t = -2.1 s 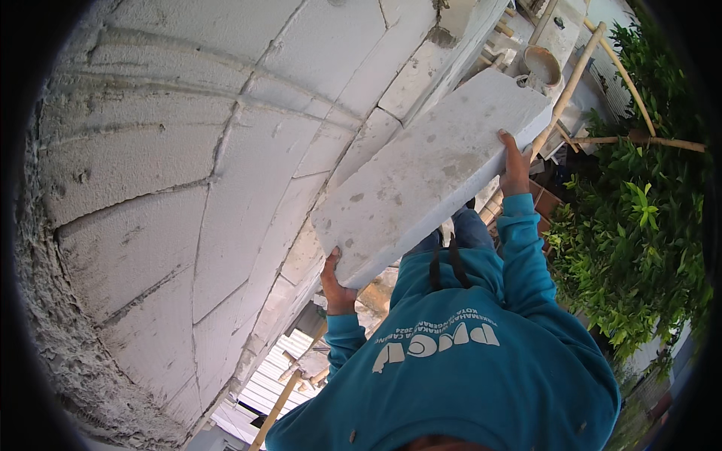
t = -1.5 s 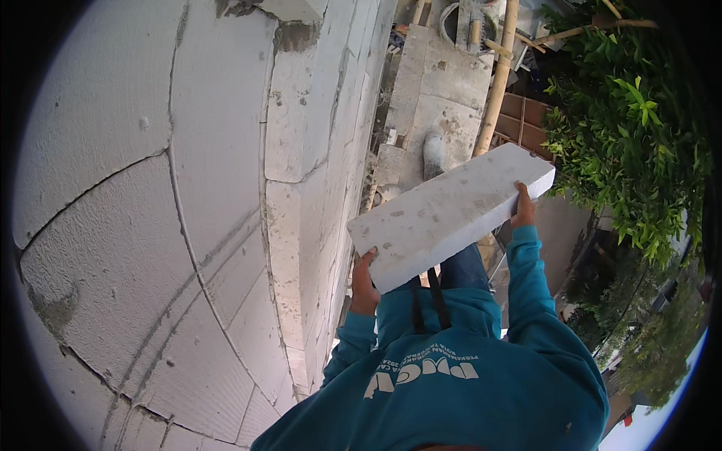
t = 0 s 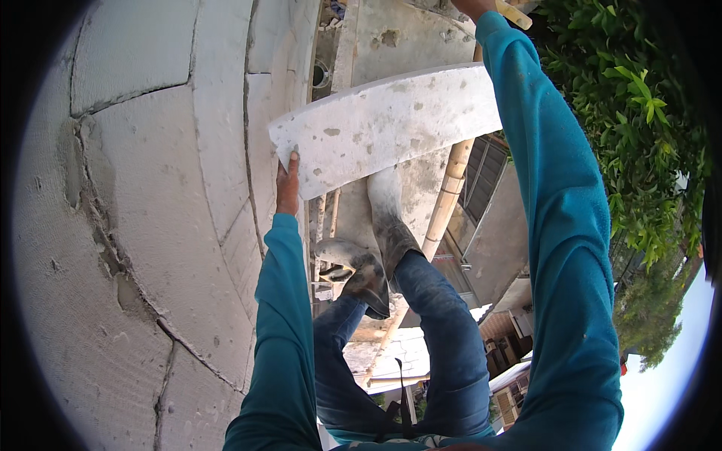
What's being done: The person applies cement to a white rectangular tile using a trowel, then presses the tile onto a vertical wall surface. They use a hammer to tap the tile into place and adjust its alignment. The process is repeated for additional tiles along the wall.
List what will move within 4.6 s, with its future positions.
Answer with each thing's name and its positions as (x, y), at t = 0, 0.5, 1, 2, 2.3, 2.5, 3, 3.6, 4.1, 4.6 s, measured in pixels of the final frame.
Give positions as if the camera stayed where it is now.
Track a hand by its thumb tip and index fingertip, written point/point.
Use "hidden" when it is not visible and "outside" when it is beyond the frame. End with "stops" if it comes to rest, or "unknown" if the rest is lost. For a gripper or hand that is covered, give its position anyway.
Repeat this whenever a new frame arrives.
pointed trowel with wooden handle: (504, 9) (504, 9) outside outside (492, 3) outside outside (586, 190) hidden hidden
rectangular notched trowel: (434, 10) (416, 45) (417, 37) stops
left hand: (295, 153)/(287, 147) (294, 154)/(287, 151) (295, 155)/(291, 152) (300, 158)/(291, 156) (301, 159)/(290, 157) (300, 159)/(288, 156) (307, 169)/(282, 173) (320, 355)/(303, 334) (293, 440)/(289, 424) (288, 442)/(287, 427)
right hand: outside (456, 62)/(447, 41) (488, 9)/outside (536, 14)/(534, 2) (507, 21)/(510, 12) (464, 8)/outside (458, 36)/(478, 37) (464, 252)/(507, 210) (120, 391)/(96, 359) unknown

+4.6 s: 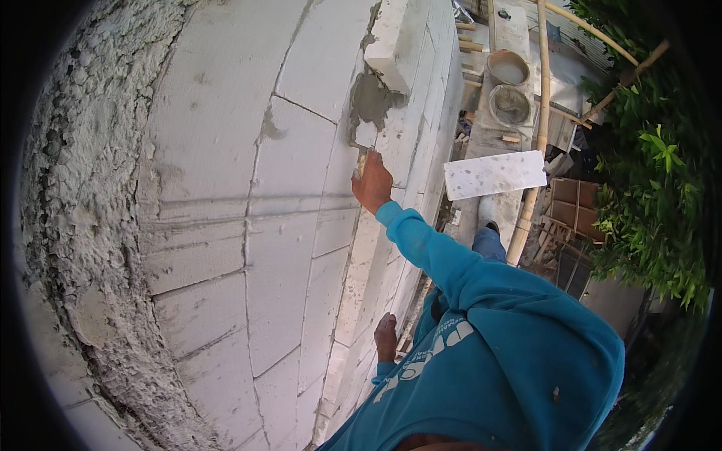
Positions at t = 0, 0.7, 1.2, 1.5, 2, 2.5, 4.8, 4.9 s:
pointed trowel with wooden handle: (361, 124) (368, 120) (341, 197) (374, 159) (339, 199) (466, 158) (502, 150) (489, 157)
left hand: (389, 317)/(391, 315) (393, 341)/(391, 340) (388, 327)/(386, 325) (382, 332)/(381, 330) (368, 310)/(363, 304) (358, 278)/(344, 270) (311, 288)/(310, 286) (292, 297)/(286, 292)
right hand: (357, 174)/(371, 152) (372, 164)/(382, 148) (346, 245)/(357, 227) (367, 197)/(374, 191) (336, 251)/(352, 226) (472, 205)/(480, 194) (490, 199)/(496, 192) (472, 212)/(478, 204)

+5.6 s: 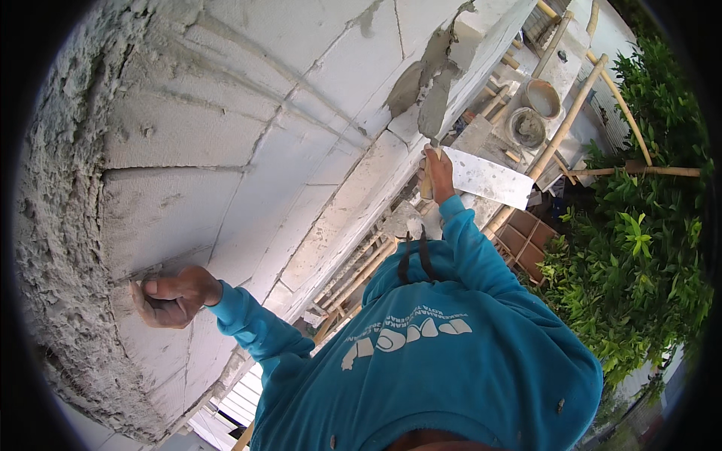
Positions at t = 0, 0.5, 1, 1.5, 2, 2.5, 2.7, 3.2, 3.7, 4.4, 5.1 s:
pointed trowel with wooden handle: (432, 121) (400, 123) (379, 141) (350, 161) (394, 107) (352, 160) (343, 161) (370, 139) (354, 168) (347, 184) (340, 176)
left hand: (144, 289)/(134, 290) (140, 282)/(129, 283) (139, 279)/(129, 277) (141, 276)/(129, 275) (139, 275)/(129, 273) (143, 273)/(131, 274) (143, 274)/(132, 274) (141, 276)/(132, 274) (142, 272)/(132, 272) stops
right hand: (427, 148)/(426, 154) (388, 152)/(390, 155) (369, 181)/(374, 183) (339, 204)/(340, 201) (377, 139)/(381, 140) (340, 200)/(342, 199) (335, 207)/(339, 202) (361, 171)/(366, 172) (347, 212)/(348, 211) (331, 226)/(334, 227) (297, 231)/(302, 232)

